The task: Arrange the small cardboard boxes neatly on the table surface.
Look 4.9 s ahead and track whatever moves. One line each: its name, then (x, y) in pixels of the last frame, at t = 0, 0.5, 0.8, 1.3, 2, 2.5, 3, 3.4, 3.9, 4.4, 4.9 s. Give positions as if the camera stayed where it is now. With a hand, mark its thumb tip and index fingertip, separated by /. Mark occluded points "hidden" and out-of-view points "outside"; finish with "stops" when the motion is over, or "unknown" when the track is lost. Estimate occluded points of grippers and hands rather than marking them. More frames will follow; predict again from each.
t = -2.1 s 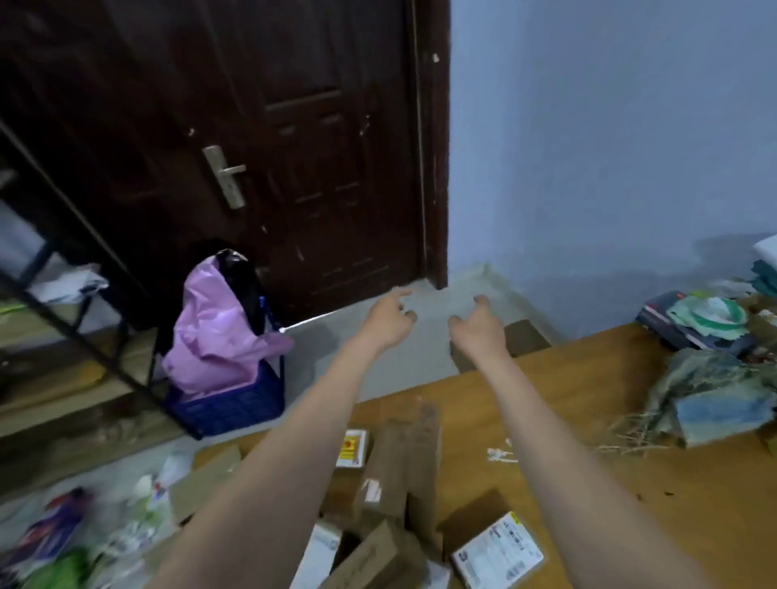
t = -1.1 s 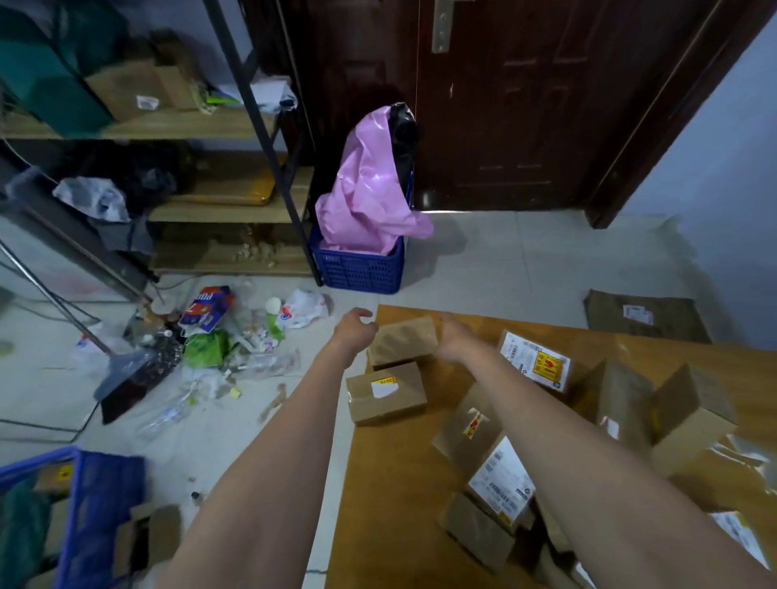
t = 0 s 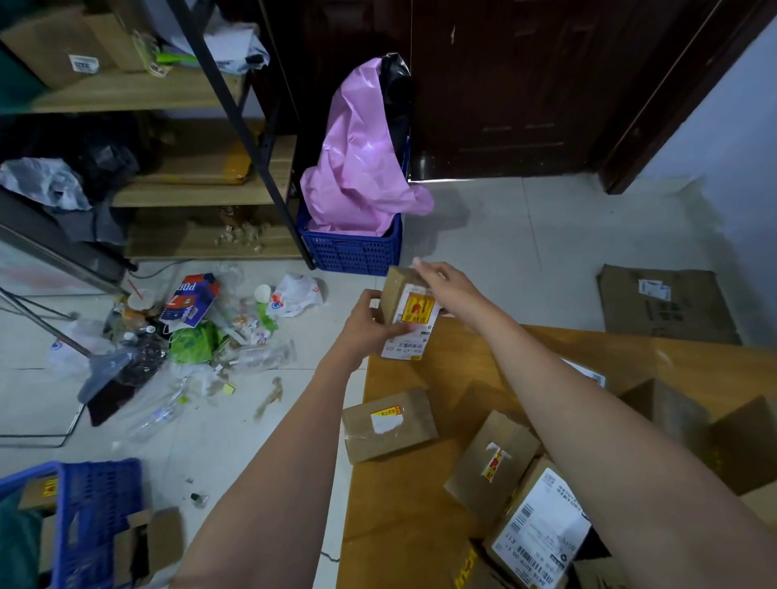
small cardboard box with white label and yellow fragile sticker: (409, 315) (404, 345) (401, 306) (395, 331) (389, 337) (388, 363) (388, 363) (388, 363) (388, 363) (395, 350) (390, 341)
small cardboard box with white label: (388, 425) (388, 425) (388, 425) (388, 425) (388, 425) (388, 426) (416, 401) (433, 346) (438, 333) (453, 339) (441, 346)
left hand: (414, 325)/(388, 300) (411, 339)/(391, 313) (389, 302)/(353, 279) (380, 334)/(373, 331) (377, 336)/(380, 340) (371, 370)/(344, 396) (418, 408)/(410, 367) (435, 349)/(418, 345) (428, 345)/(407, 317) (404, 305)/(392, 294) (386, 337)/(367, 331)
right hand: (411, 261)/(418, 272) (403, 327)/(430, 273) (411, 307)/(420, 306) (398, 346)/(409, 336) (394, 352)/(407, 342) (400, 403)/(422, 384) (437, 370)/(453, 382) (470, 295)/(468, 323) (452, 324)/(464, 322) (441, 334)/(449, 333) (433, 335)/(451, 338)

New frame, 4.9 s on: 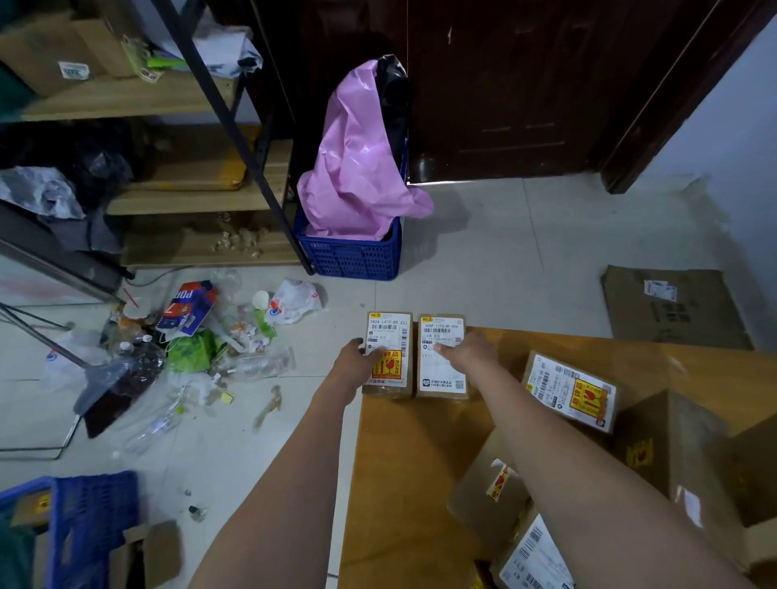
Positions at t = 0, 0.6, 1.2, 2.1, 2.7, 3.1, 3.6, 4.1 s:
small cardboard box with white label and yellow fragile sticker: (571, 392) (571, 392) (576, 393) (532, 371) (506, 360) (492, 361) stops
left hand: (383, 347)/(364, 341) (384, 349)/(379, 347) (433, 328)/(418, 303) (505, 334)/(494, 308) (418, 334)/(407, 308) (402, 348)/(368, 333) (395, 349)/(379, 341) (395, 348)/(378, 340)
right hand: (433, 344)/(452, 346) (432, 343)/(443, 340) (540, 420)/(547, 351) (507, 353)/(533, 330) (491, 348)/(507, 343) (484, 350)/(491, 350) stops

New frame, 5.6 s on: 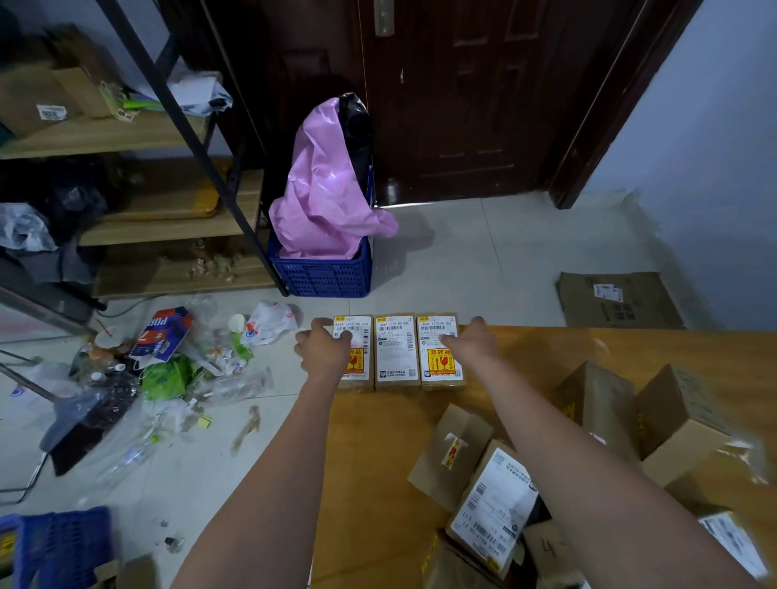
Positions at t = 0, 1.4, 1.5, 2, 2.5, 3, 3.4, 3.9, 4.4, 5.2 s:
small cardboard box with white label: (493, 508) (485, 494) (479, 491) (469, 458) (418, 401) (361, 437) (351, 445) (353, 438) (352, 434) (350, 430)
left hand: (346, 333)/(331, 325) (449, 479)/(442, 470) (449, 478)/(441, 469) (443, 461)/(436, 454) (397, 413)/(377, 390) (348, 413)/(341, 409) (339, 412)/(326, 418) (338, 408)/(334, 415) (339, 404)/(334, 410) (327, 393)/(320, 399)
right hand: (445, 338)/(473, 324) (483, 496)/(497, 459) (485, 495)/(497, 450) (478, 448)/(480, 406) (442, 413)/(440, 397) (370, 438)/(377, 428) (360, 434)/(363, 422) (368, 425)/(373, 421) (369, 423)/(374, 419) (373, 412)/(377, 417)

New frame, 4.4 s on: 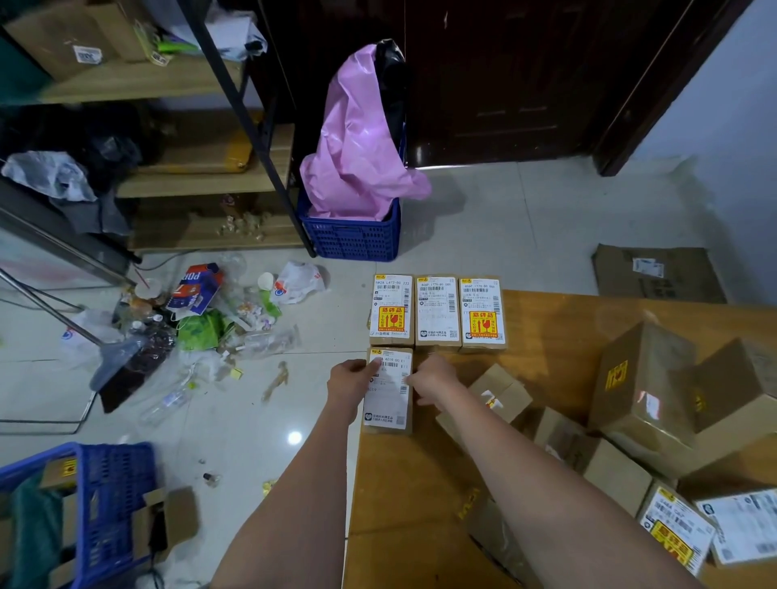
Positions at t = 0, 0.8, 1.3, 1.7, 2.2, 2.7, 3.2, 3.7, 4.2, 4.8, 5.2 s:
small cardboard box with white label and torn red-yellow tape: (492, 401) (492, 401) (492, 401) (496, 416) (495, 401) (487, 369) (465, 377) (459, 404) (450, 398) (439, 389) (440, 389)
left hand: (379, 360)/(373, 366) (369, 349)/(361, 354) (444, 350)/(442, 348) (501, 437)/(481, 382) (499, 395)/(466, 351) (460, 342)/(468, 348) (443, 371)/(420, 344) (411, 353)/(405, 349) (376, 359)/(355, 359) (379, 368)/(379, 380) (379, 368)/(380, 378)
right hand: (408, 380)/(412, 376) (413, 370)/(416, 375) (496, 368)/(506, 350) (500, 390)/(508, 377) (522, 352)/(515, 350) (487, 347)/(482, 351) (479, 380)/(489, 359) (453, 395)/(464, 384) (442, 389)/(461, 389) (437, 380)/(452, 382) (435, 377)/(451, 378)

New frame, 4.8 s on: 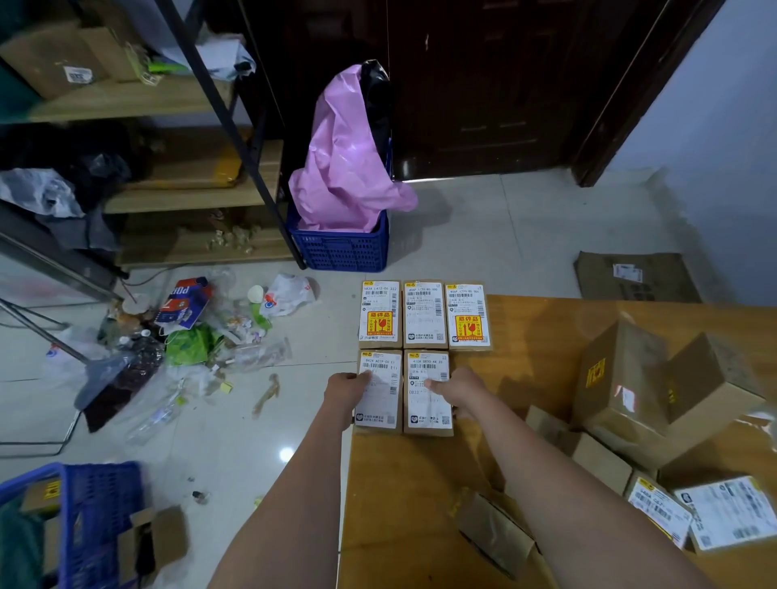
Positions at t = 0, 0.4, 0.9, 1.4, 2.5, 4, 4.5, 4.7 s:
small cardboard box with white label: (493, 532) (493, 532) (493, 532) (493, 532) (497, 513) (466, 410) (482, 404) (480, 401)
left hand: (369, 373)/(369, 384) (368, 373)/(370, 382) (384, 348)/(371, 339) (550, 375)/(542, 370) (501, 472)/(481, 487) (462, 397)/(437, 361) (374, 374)/(360, 363) (369, 377)/(345, 366)
right hand: (425, 382)/(440, 385) (423, 380)/(439, 381) (457, 359)/(461, 358) (570, 380)/(566, 386) (491, 449)/(496, 472) (478, 409)/(474, 387) (479, 400)/(492, 393) (476, 392)/(486, 387)

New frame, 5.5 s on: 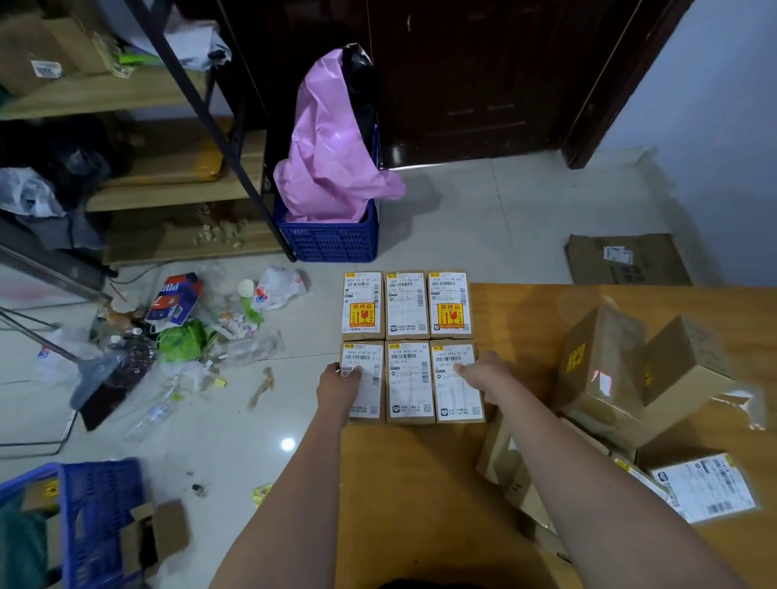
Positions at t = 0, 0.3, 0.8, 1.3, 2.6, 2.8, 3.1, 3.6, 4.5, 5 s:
small cardboard box with white label and handwritten numbers: (528, 489) (528, 489) (528, 489) (528, 489) (559, 488) (559, 486) (558, 489) (535, 476) (426, 446) (399, 450)
left hand: (357, 367)/(350, 368) (355, 363)/(337, 360) (385, 359)/(367, 348) (501, 408)/(495, 406) (590, 509)/(539, 442) (594, 516)/(537, 435) (572, 492)/(540, 446) (547, 497)/(526, 448) (383, 430)/(386, 413) (371, 451)/(364, 434)
right hand: (453, 367)/(463, 368) (456, 365)/(461, 364) (482, 369)/(495, 360) (572, 415)/(576, 438) (605, 475)/(593, 479) (598, 467)/(584, 472) (585, 474)/(583, 474) (558, 411)/(572, 441) (455, 464)/(455, 446) (416, 486)/(420, 469)

